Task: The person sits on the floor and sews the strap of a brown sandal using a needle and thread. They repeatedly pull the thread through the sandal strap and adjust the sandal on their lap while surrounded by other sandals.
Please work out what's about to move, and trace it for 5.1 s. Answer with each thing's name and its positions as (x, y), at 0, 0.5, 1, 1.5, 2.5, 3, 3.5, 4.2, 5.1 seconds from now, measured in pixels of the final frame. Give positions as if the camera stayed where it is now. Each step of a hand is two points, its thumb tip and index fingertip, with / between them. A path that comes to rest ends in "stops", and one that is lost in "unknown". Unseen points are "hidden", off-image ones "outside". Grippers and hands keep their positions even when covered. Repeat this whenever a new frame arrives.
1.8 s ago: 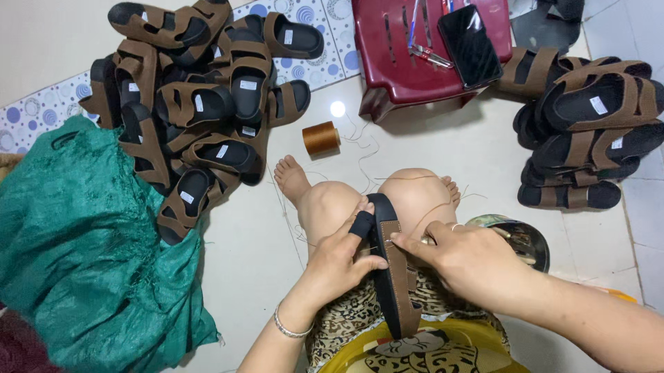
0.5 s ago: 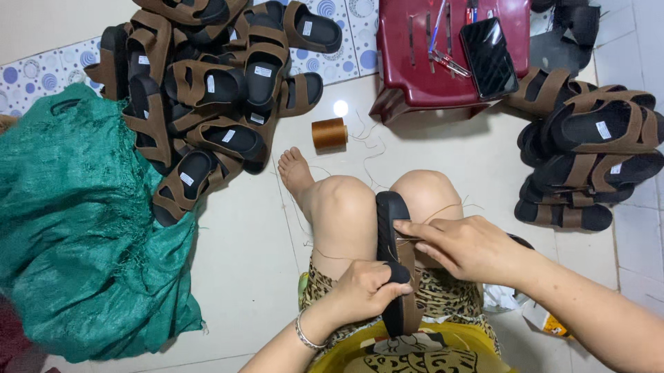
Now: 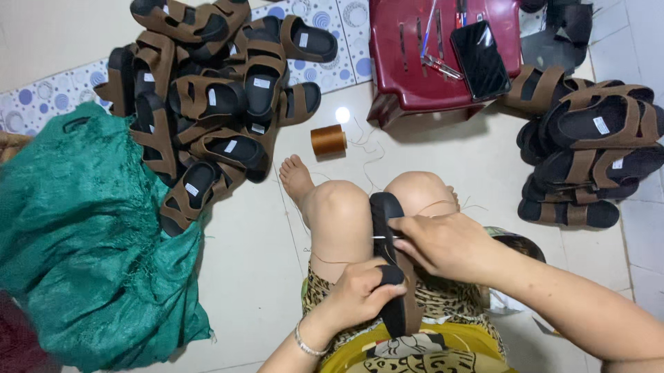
sewing awl needle with wooden handle: (394, 237) (409, 239) (461, 235) (423, 242) (473, 202) (502, 179) (413, 233) (404, 230) (412, 233)
length of brown thread: (353, 262) (358, 252) (372, 239) (369, 239) (364, 192) (367, 226) (433, 201) (433, 201) (362, 244)
left hand: (400, 285)/(391, 281) (386, 259)/(377, 262) (296, 236)/(291, 227) (340, 248)/(342, 235) (327, 131)/(340, 124) (263, 165)/(258, 167) (390, 259)/(379, 193) (391, 251)/(376, 195) (394, 249)/(390, 222)
right hand: (398, 246)/(394, 221) (420, 251)/(409, 227) (452, 252)/(435, 232) (442, 242)/(423, 225) (424, 251)/(409, 260) (480, 190)/(481, 157) (430, 242)/(409, 233) (405, 242)/(398, 224) (420, 244)/(408, 218)

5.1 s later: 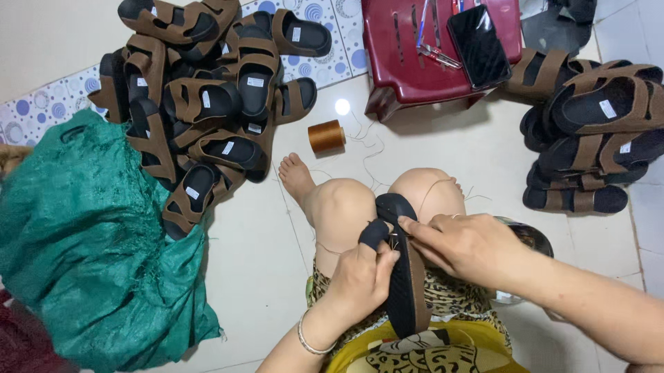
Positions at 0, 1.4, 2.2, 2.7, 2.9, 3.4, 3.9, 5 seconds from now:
sewing awl needle with wooden handle: (409, 237) (552, 138) (525, 166) (507, 184) (422, 230) (404, 231) (390, 226) (455, 221)
length of brown thread: (358, 252) (425, 219) (362, 200) (365, 225) (435, 195) (435, 195) (435, 195) (407, 231)
left hand: (391, 255)/(386, 227) (360, 249)/(359, 250) (314, 126)/(333, 116) (274, 185)/(260, 186) (358, 224)/(338, 184) (389, 257)/(380, 201) (383, 244)/(369, 211) (420, 249)/(415, 266)
right hand: (418, 247)/(404, 223) (522, 139)/(524, 138) (422, 232)/(410, 256) (493, 191)/(486, 161) (433, 241)/(408, 221) (430, 240)/(402, 229) (394, 226)/(391, 217) (430, 224)/(425, 233)

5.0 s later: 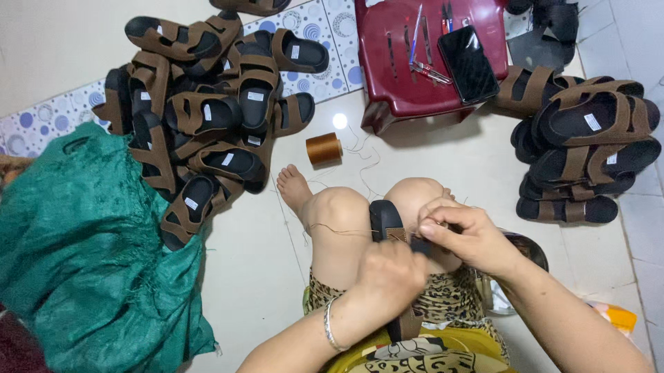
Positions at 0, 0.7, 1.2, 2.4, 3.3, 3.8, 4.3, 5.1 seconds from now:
sewing awl needle with wooden handle: (446, 227) (436, 244) (524, 159) (490, 180) (399, 231) (384, 220) (391, 231) (395, 231)
length of brown thread: (399, 236) (402, 246) (414, 229) (359, 223) (395, 191) (395, 191) (360, 240) (374, 240)
left hand: (413, 254)/(408, 271) (420, 307)/(404, 311) (361, 250)/(352, 270) (262, 177)/(258, 183) (386, 260)/(374, 211) (388, 251)/(365, 226) (376, 249)/(361, 250) (371, 237)/(360, 242)
right hand: (422, 230)/(418, 238) (410, 250)/(400, 256) (510, 154)/(508, 151) (464, 192)/(466, 154) (419, 239)/(403, 233) (418, 226)/(399, 215) (399, 236)/(396, 213) (410, 241)/(388, 217)

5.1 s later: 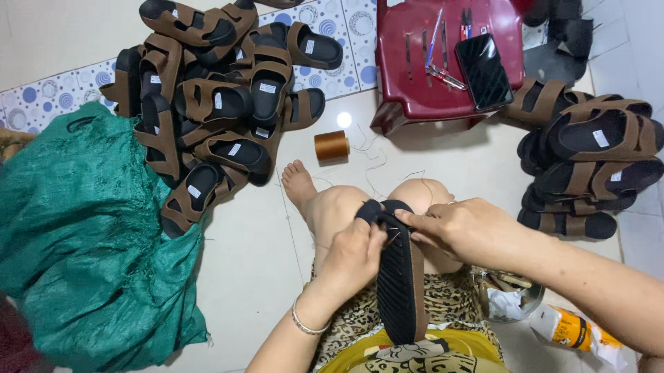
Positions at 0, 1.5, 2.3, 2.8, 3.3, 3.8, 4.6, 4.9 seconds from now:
sewing awl needle with wooden handle: (407, 230) hidden (453, 239) (438, 237) (424, 235) (419, 235) (409, 235) (422, 234)
length of brown thread: (390, 236) (398, 252) (389, 200) (370, 206) (369, 218) (369, 218) (381, 251) (401, 238)
left hand: (382, 235)/(371, 239) (367, 224)/(367, 224) (359, 145)/(363, 134) (312, 131)/(323, 134) (355, 217)/(340, 179) (400, 259)/(389, 212) (394, 274)/(398, 258) (394, 253)/(383, 253)
right hand: (421, 241)/(400, 215) (407, 226)/(399, 230) (432, 233)/(439, 251) (416, 197)/(430, 215) (439, 244)/(417, 225) (436, 246)/(418, 240) (414, 243)/(408, 217) (420, 244)/(415, 223)

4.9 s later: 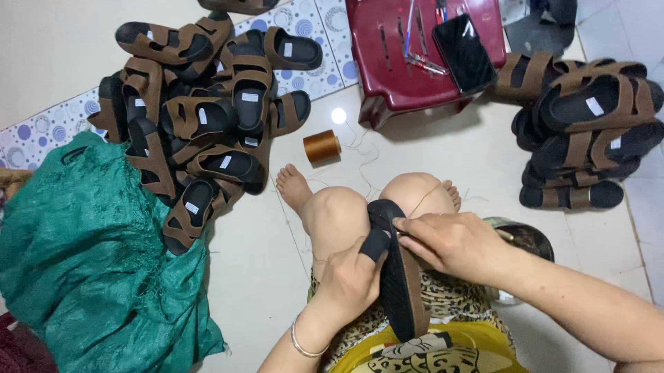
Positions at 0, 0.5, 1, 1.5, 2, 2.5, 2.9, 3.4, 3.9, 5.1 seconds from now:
brown sandal with black sole: (399, 270) (397, 273) (399, 274) (399, 273) (398, 272) (397, 263) (394, 263) (388, 259) (386, 253) (396, 286)
sewing awl needle with wooden handle: (407, 233) (453, 231) (430, 227) (421, 218) (416, 224) (423, 223) (416, 220) hidden hidden hidden
length of brown thread: (388, 238) (371, 235) (403, 227) (401, 223) (380, 225) (357, 188) (353, 204) (421, 211) (421, 211) (373, 239)
small metal thread snips: (426, 64) (426, 64) (426, 64) (426, 64) (426, 64) (426, 64) (426, 64) (426, 64) (433, 93) (413, 273)
left hand: (382, 254)/(371, 256) (347, 236)/(341, 222) (391, 231)/(379, 237) (374, 223)/(369, 232) (358, 222)/(375, 217) (315, 131)/(330, 129) (302, 137)/(312, 139) (325, 227)/(318, 207) (360, 234)/(356, 218) (362, 215)/(362, 227)
right hand: (406, 244)/(398, 223) (435, 246)/(423, 227) (414, 234)/(410, 223) (427, 210)/(429, 207) (408, 228)/(400, 214) (398, 223)/(391, 236) (394, 216)/(396, 229) (432, 95)/(431, 87) (436, 107)/(437, 103) (394, 244)/(397, 225)

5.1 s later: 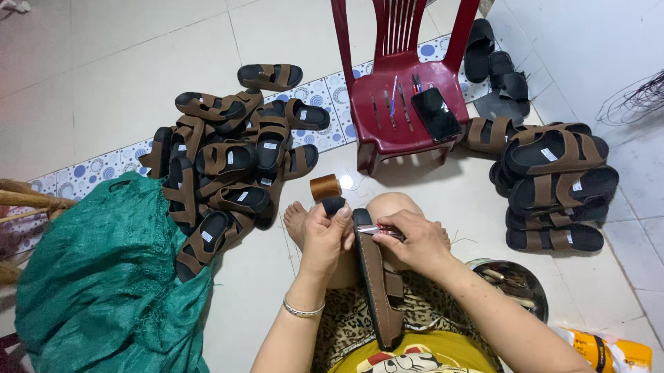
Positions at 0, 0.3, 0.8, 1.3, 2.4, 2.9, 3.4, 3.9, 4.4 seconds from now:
brown sandal with black sole: (379, 280) (379, 280) (379, 280) (379, 279) (379, 273) (373, 267) (381, 274) (338, 215) (373, 250)
sewing awl needle with wooden handle: hidden hidden (413, 226) (414, 227) (430, 206) (429, 175) (468, 217) (512, 266) (460, 266)
length of brown thread: (356, 225) (359, 225) (353, 243) (351, 229) (343, 231) hidden hidden hidden (334, 286)
small metal thread snips: (380, 230) (378, 226) (394, 217) (394, 213) (355, 224) (397, 141) (408, 127) (409, 115) (409, 115)
left hand: (348, 204)/(348, 216) (351, 205)/(352, 212) (359, 253)/(359, 260) (351, 246)/(348, 252) (327, 230)/(325, 243) (358, 211)/(348, 228) (397, 214)/(365, 212) (341, 221)/(317, 210) (384, 315)/(366, 301)
right hand: (375, 237)/(378, 222) (376, 235)/(381, 226) (387, 226)/(389, 211) (388, 225)/(389, 211) (384, 216)/(380, 213) (402, 146)/(404, 145) (418, 148)/(420, 140) (497, 225)/(497, 218) (450, 244)/(443, 221)

